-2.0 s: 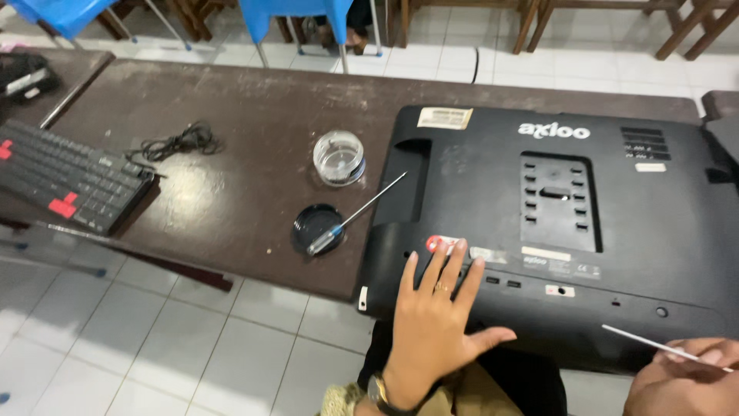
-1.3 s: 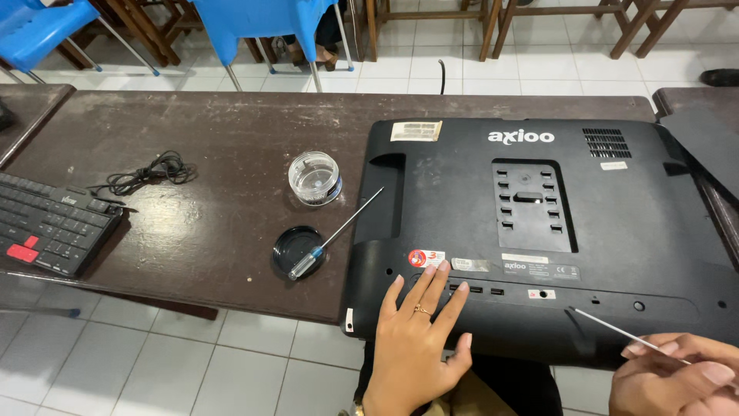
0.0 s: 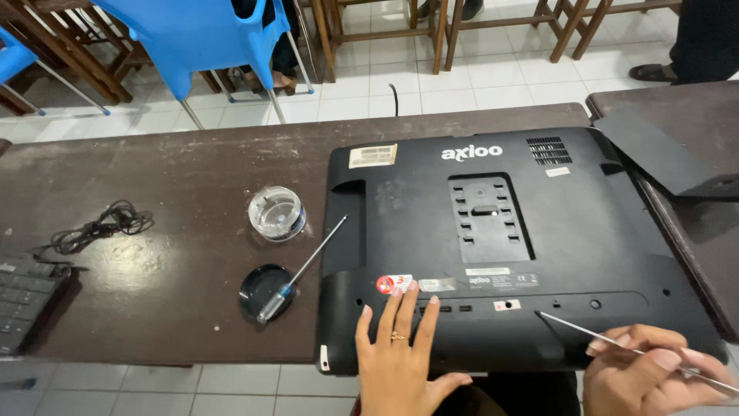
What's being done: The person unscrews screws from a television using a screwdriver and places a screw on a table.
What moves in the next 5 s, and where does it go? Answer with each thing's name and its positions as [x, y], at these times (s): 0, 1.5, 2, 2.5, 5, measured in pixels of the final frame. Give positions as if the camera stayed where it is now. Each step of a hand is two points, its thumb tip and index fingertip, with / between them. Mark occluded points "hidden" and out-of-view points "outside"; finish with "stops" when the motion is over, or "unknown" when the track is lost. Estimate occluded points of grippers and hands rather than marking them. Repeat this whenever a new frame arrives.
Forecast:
orange-handled screwdriver: [652, 357] outside outside [612, 400] hidden
small screwdriver with clear blue handle: [292, 282] [292, 282] [292, 282] [292, 282] [302, 243]
left hand: [474, 378]/[435, 299] outside outside outside [305, 268]/[285, 252]
right hand: [669, 354]/[684, 351] outside outside outside unknown

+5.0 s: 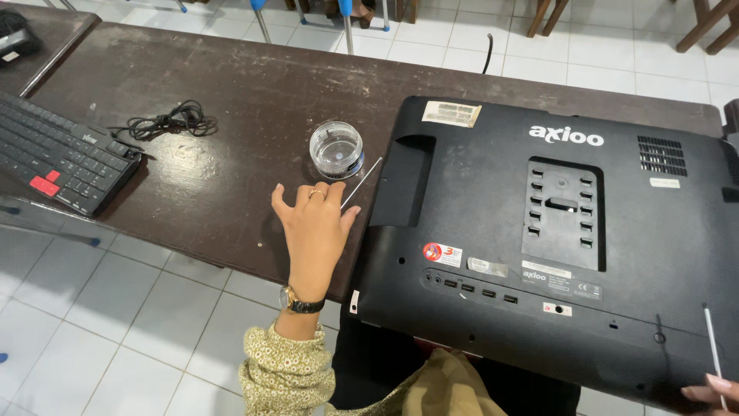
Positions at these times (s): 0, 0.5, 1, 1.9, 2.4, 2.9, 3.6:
orange-handled screwdriver: hidden hidden [703, 351] hidden hidden [717, 304] [706, 229]
small screwdriver with clear blue handle: [358, 186] [338, 216] [342, 200] stops
left hand: [356, 211]/[341, 190] [336, 246]/[309, 223] [342, 232]/[321, 218] [328, 236]/[317, 230] [328, 234]/[317, 227] [387, 312]/[375, 278] [529, 249]/[532, 236]

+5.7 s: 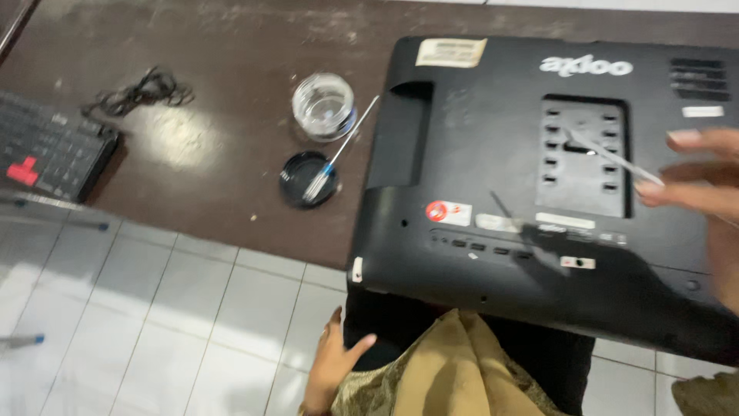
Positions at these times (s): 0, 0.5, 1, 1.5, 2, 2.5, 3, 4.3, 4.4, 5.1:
orange-handled screwdriver: [641, 173] [530, 321] [380, 170] [343, 195] [328, 211] [298, 243] [256, 293] [278, 320] [286, 280] [300, 244]
left hand: [375, 338]/[342, 313] [332, 305]/[339, 295] [338, 279]/[342, 264] [346, 277]/[343, 270] [348, 283]/[345, 269] [352, 279]/[338, 266] [350, 279]/[347, 275] [367, 276]/[353, 272] [368, 274]/[351, 274] [356, 273]/[353, 272]
right hand: [661, 199]/[657, 180] [589, 306]/[569, 298] [338, 238]/[343, 227] [323, 258]/[341, 248] [330, 279]/[340, 271] [316, 309]/[279, 224] [258, 334]/[224, 269] [238, 360]/[187, 289] [220, 333]/[211, 234] [255, 279]/[231, 189]

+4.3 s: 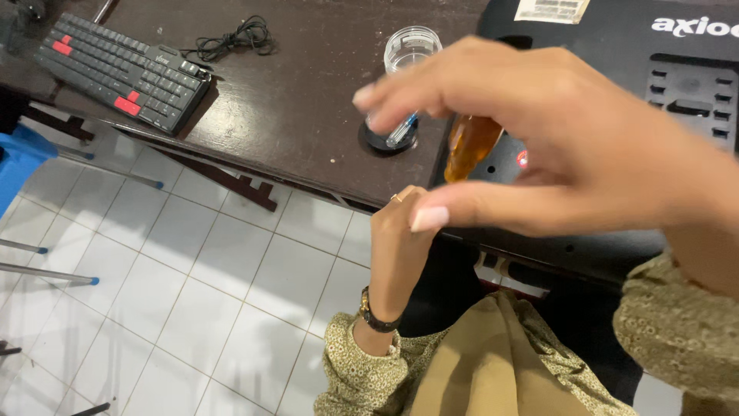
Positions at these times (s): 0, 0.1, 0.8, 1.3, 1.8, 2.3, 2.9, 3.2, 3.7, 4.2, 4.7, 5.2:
orange-handled screwdriver: [469, 148] [469, 124] [467, 109] [445, 112] [486, 112] [431, 105] [472, 108] [429, 101] [435, 121] [466, 112] [510, 120] [458, 151]
left hand: [457, 207]/[442, 204] [458, 206]/[440, 205] [446, 204]/[442, 204] [439, 203]/[451, 189] [458, 202]/[440, 208] [456, 200]/[428, 202] [445, 204]/[444, 202] [451, 205]/[425, 199] [433, 215]/[448, 186] [453, 209]/[435, 215] [461, 216]/[453, 204] [437, 215]/[428, 220]
right hand: [423, 186]/[387, 119] [400, 170]/[400, 84] [413, 146]/[419, 48] [427, 144]/[411, 80] [415, 125]/[429, 80] [393, 146]/[434, 70] [407, 147]/[432, 25] [430, 129]/[412, 28] [429, 149]/outside [446, 120]/outside [437, 156]/outside [414, 174]/[421, 76]

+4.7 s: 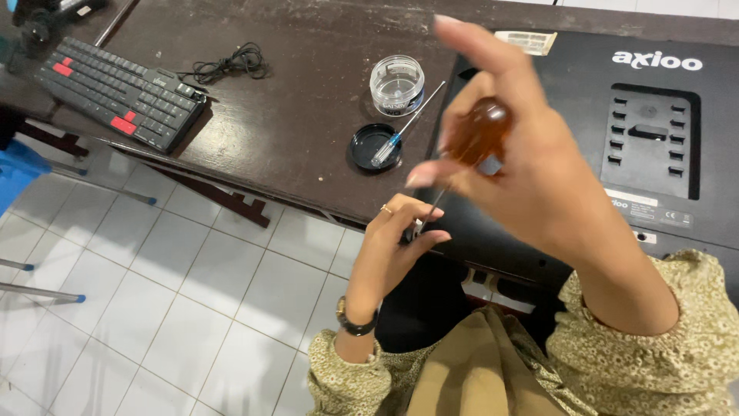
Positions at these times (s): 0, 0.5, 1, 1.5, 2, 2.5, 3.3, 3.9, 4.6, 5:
orange-handled screwdriver: [473, 141] [428, 168] [452, 149] [451, 146] [504, 148] [549, 148] [524, 150] [494, 176] [502, 159] [478, 156]
left hand: [442, 229]/[434, 218] [420, 228]/[411, 233] [435, 225]/[411, 227] [421, 226]/[420, 227] [434, 236]/[420, 223] [379, 221]/[390, 214] [382, 246]/[395, 219] [379, 245]/[392, 220] [387, 243]/[400, 216] [406, 230]/[408, 213]
right hand: [411, 173]/[450, 29] [390, 189]/[392, 103] [397, 185]/[424, 124] [408, 213]/[413, 156] [428, 213]/[424, 186] [446, 202]/[445, 177] [431, 209]/[428, 185] [417, 221]/[415, 214] [421, 215]/[416, 197] [419, 215]/[398, 177]

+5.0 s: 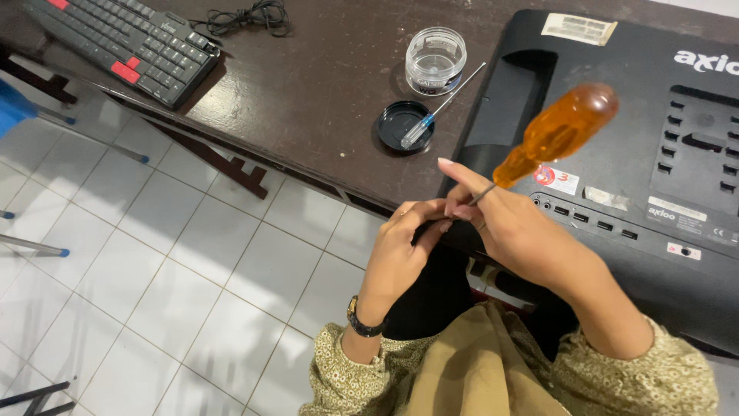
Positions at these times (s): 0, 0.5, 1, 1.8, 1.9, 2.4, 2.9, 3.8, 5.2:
orange-handled screwdriver: [537, 150] [502, 134] [530, 122] [537, 121] [535, 121] [594, 168] [615, 180] outside outside
left hand: [438, 222]/[444, 204] [453, 226]/[447, 209] [414, 207]/[434, 191] [412, 211]/[421, 195] [413, 211]/[422, 195] [413, 213]/[420, 194] [412, 212]/[421, 194] [462, 88]/[463, 83] [543, 210]/[577, 197]
right hand: [459, 208]/[444, 164] [453, 207]/[453, 170] [469, 198]/[477, 136] [471, 196]/[478, 138] [470, 196]/[475, 141] [472, 209]/[484, 187] [485, 207]/[506, 182] outside [691, 338]/[674, 327]

